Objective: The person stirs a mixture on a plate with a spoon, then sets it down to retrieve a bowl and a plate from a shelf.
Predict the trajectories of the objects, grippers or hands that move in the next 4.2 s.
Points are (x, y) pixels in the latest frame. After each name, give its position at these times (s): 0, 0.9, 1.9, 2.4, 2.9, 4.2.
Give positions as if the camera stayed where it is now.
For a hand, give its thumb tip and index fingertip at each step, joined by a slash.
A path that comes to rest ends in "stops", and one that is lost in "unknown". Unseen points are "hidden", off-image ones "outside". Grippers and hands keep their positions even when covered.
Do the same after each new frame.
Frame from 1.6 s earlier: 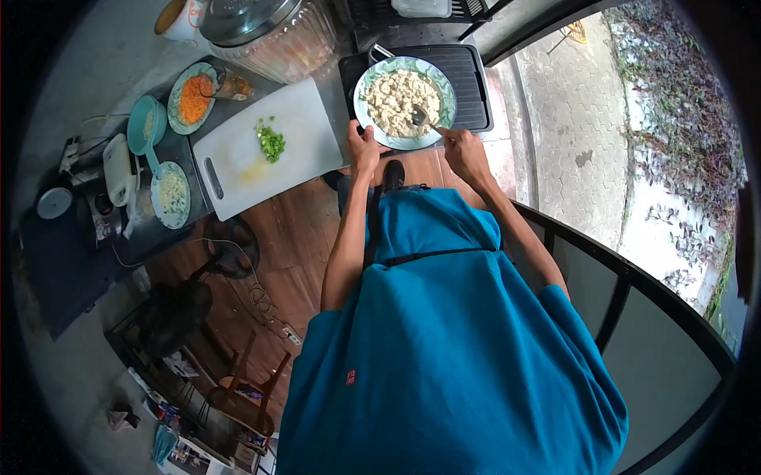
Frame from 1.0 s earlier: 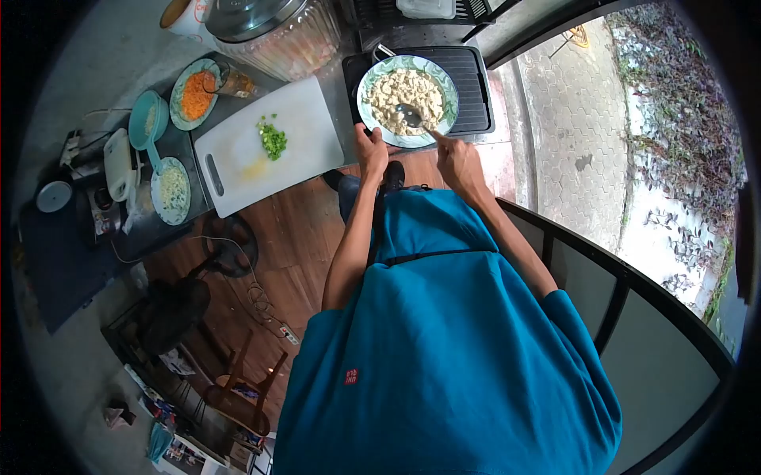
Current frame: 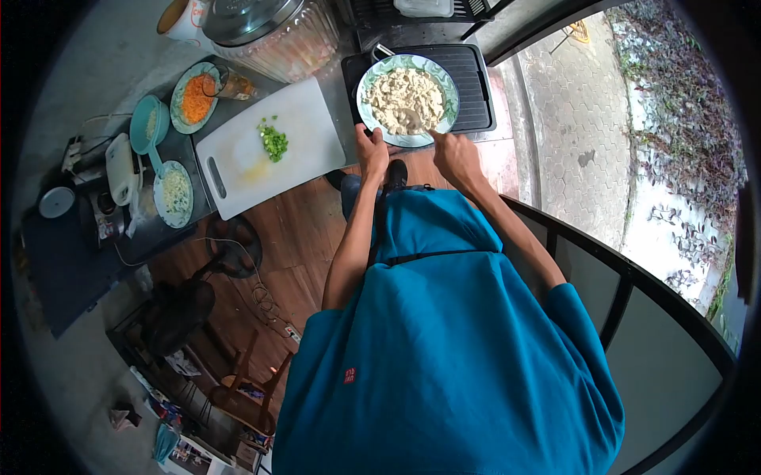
metal spoon: (422, 126) (415, 132) (408, 124) (401, 120) (422, 124) (421, 111)
left hand: (379, 129)/(370, 123) (379, 130)/(373, 128) (379, 130)/(376, 129) (381, 131)/(375, 127) (388, 137)/(378, 128) (386, 136)/(383, 136)
right hand: (440, 142)/(435, 138) (437, 156)/(430, 143) (426, 149)/(421, 138) (419, 151)/(414, 127) (440, 157)/(435, 134) (435, 133)/(437, 135)

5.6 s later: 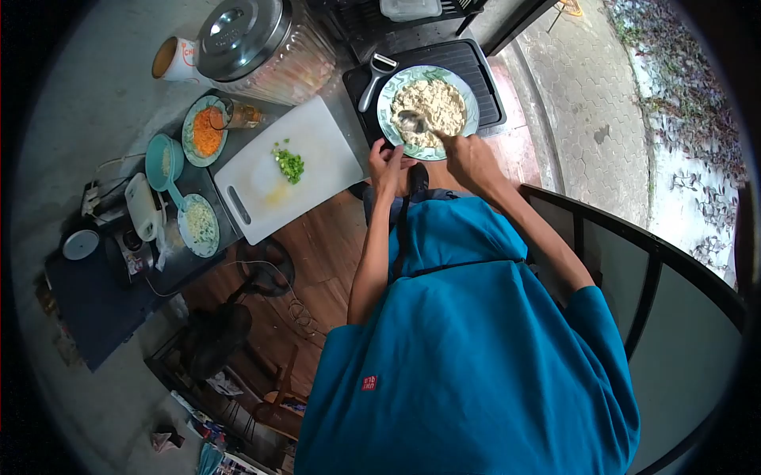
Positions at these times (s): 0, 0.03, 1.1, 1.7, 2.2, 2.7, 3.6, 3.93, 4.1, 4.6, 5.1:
green-rimmed plate of crumbled mixture: (428, 113) (428, 113) (430, 108) (430, 107) (430, 108) (421, 110) (418, 113) (417, 113) (419, 118) (418, 117) (416, 129)
metal spoon: (424, 127) (421, 130) (443, 131) (446, 123) (437, 123) (440, 109) (441, 86) (426, 90) (427, 89) (437, 85) (440, 111)
left hand: (398, 144)/(396, 142) (399, 145)/(397, 143) (406, 145)/(407, 146) (415, 146)/(415, 150) (411, 143)/(408, 145) (394, 142)/(393, 141) (373, 123)/(367, 118) (368, 116)/(363, 112) (370, 112)/(367, 109) (366, 105)/(364, 108) (393, 159)/(398, 156)
right hand: (451, 146)/(450, 142) (449, 149)/(446, 144) (467, 154)/(462, 141) (468, 144)/(468, 139) (453, 140)/(457, 137) (463, 122)/(471, 125) (465, 99)/(454, 89) (451, 98)/(436, 91) (458, 98)/(443, 90) (471, 93)/(455, 84) (475, 127)/(458, 108)

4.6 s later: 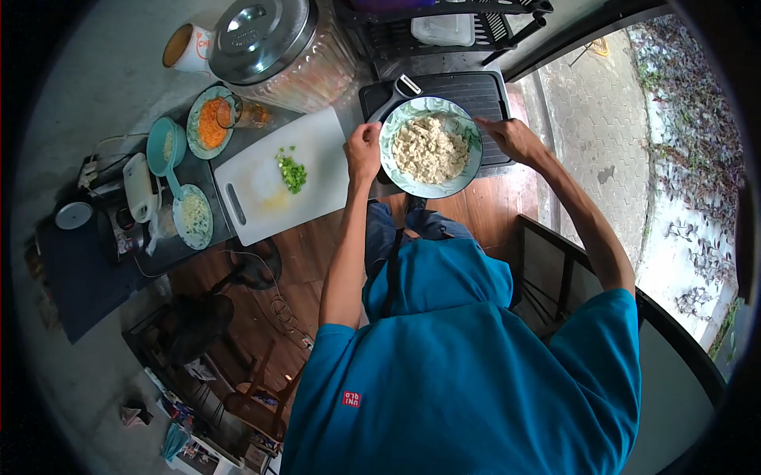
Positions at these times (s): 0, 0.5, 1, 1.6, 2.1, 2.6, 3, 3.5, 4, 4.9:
metal spoon: (455, 118) (453, 146) (449, 151) (467, 159) (440, 151) (464, 169) (486, 162) (463, 173) (476, 177) (473, 159)
left hand: (380, 127)/(377, 129) (398, 186)/(403, 183) (399, 186)/(408, 183) (403, 185)/(410, 179) (407, 184)/(401, 177) (416, 183)/(393, 173) (419, 187)/(414, 176) (430, 193)/(417, 176) (431, 191)/(417, 170) (431, 188)/(417, 166)
right hand: (488, 132)/(473, 119) (486, 168)/(472, 146) (472, 163)/(459, 156) (485, 173)/(475, 164) (452, 163)/(452, 163) (484, 186)/(479, 182) (507, 187)/(502, 174) (473, 202)/(471, 184) (496, 194)/(491, 186) (493, 173)/(488, 170)

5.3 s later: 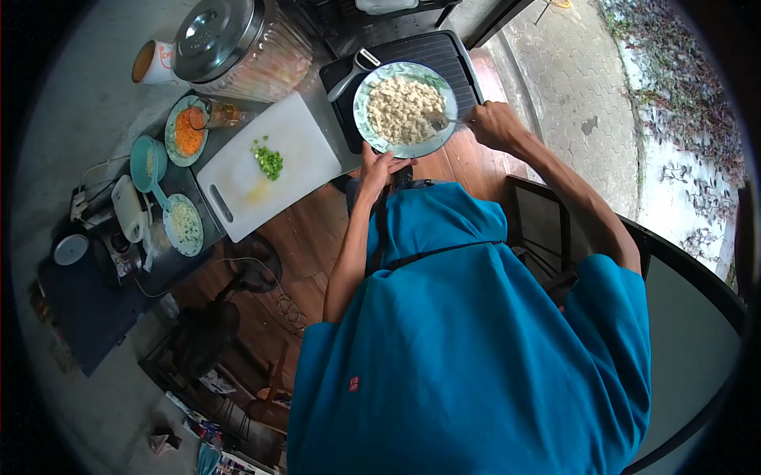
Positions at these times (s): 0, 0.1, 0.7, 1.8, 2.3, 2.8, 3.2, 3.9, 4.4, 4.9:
metal spoon: (447, 121) (444, 119) (427, 123) (419, 102) (422, 66) (418, 113) (434, 81) (430, 106) (429, 104) (426, 100)
left hand: (391, 150)/(383, 132) (389, 151)/(383, 133) (387, 150)/(379, 128) (383, 149)/(379, 130) (376, 143)/(370, 132) (376, 143)/(374, 135) (374, 140)/(371, 132) (379, 141)/(376, 135) stops
right hand: (474, 123)/(468, 119) (468, 121)/(461, 118) (442, 122)/(443, 123) (437, 96)/(434, 96) (452, 62)/(445, 60) (455, 135)/(434, 120) (467, 97)/(456, 86) (465, 127)/(451, 114) (456, 110)/(462, 116) (458, 114)/(452, 109)

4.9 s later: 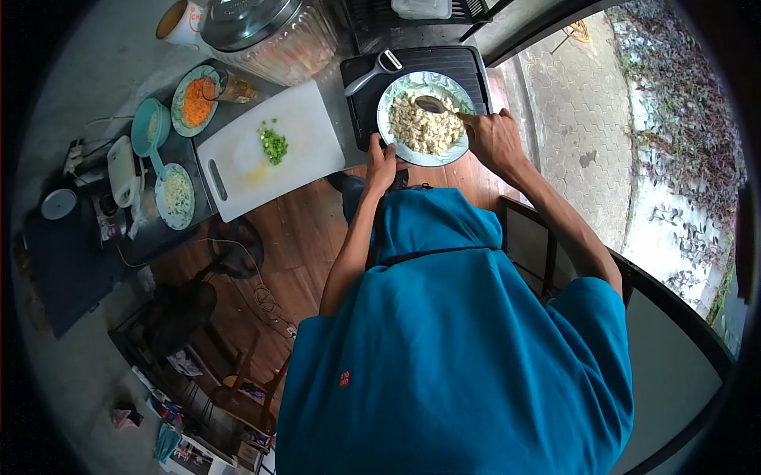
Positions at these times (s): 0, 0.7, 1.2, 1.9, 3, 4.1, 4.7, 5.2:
metal spoon: (444, 109) (434, 140) (438, 144) (448, 137) (444, 135) (463, 130) (461, 84) (454, 110)
left hand: (392, 145)/(390, 138) (395, 146)/(390, 138) (394, 138)/(391, 132) (394, 139)/(389, 130) (392, 130)/(387, 118) (408, 141)/(403, 129) (398, 133)/(395, 121) (393, 129)/(391, 120)
right hand: (473, 127)/(467, 122) (457, 144)/(459, 146) (464, 154)/(464, 156) (471, 143)/(466, 143) (474, 141)/(461, 133) (472, 143)/(468, 135) (480, 93)/(474, 88) (484, 129)/(474, 115)

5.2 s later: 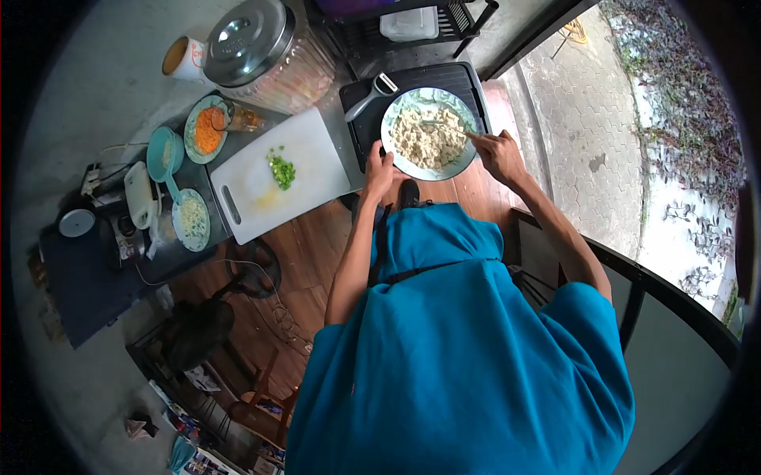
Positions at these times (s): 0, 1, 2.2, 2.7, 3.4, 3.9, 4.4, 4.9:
metal spoon: (448, 128) (468, 135) (449, 132) (446, 130) (453, 131) (450, 155) (465, 148) (449, 139)
left hand: (392, 151)/(390, 142) (417, 170)/(409, 154) (402, 166)/(393, 143) (395, 158)/(391, 138) (388, 150)/(387, 137) (398, 157)/(395, 146) (396, 156)/(392, 144) (391, 150)/(389, 137)
right hand: (479, 145)/(469, 132) (483, 168)/(480, 151) (466, 139)/(471, 142) (465, 140)/(469, 141) (476, 132)/(478, 132) (468, 163)/(471, 166) (492, 153)/(485, 151) (469, 140)/(464, 138)

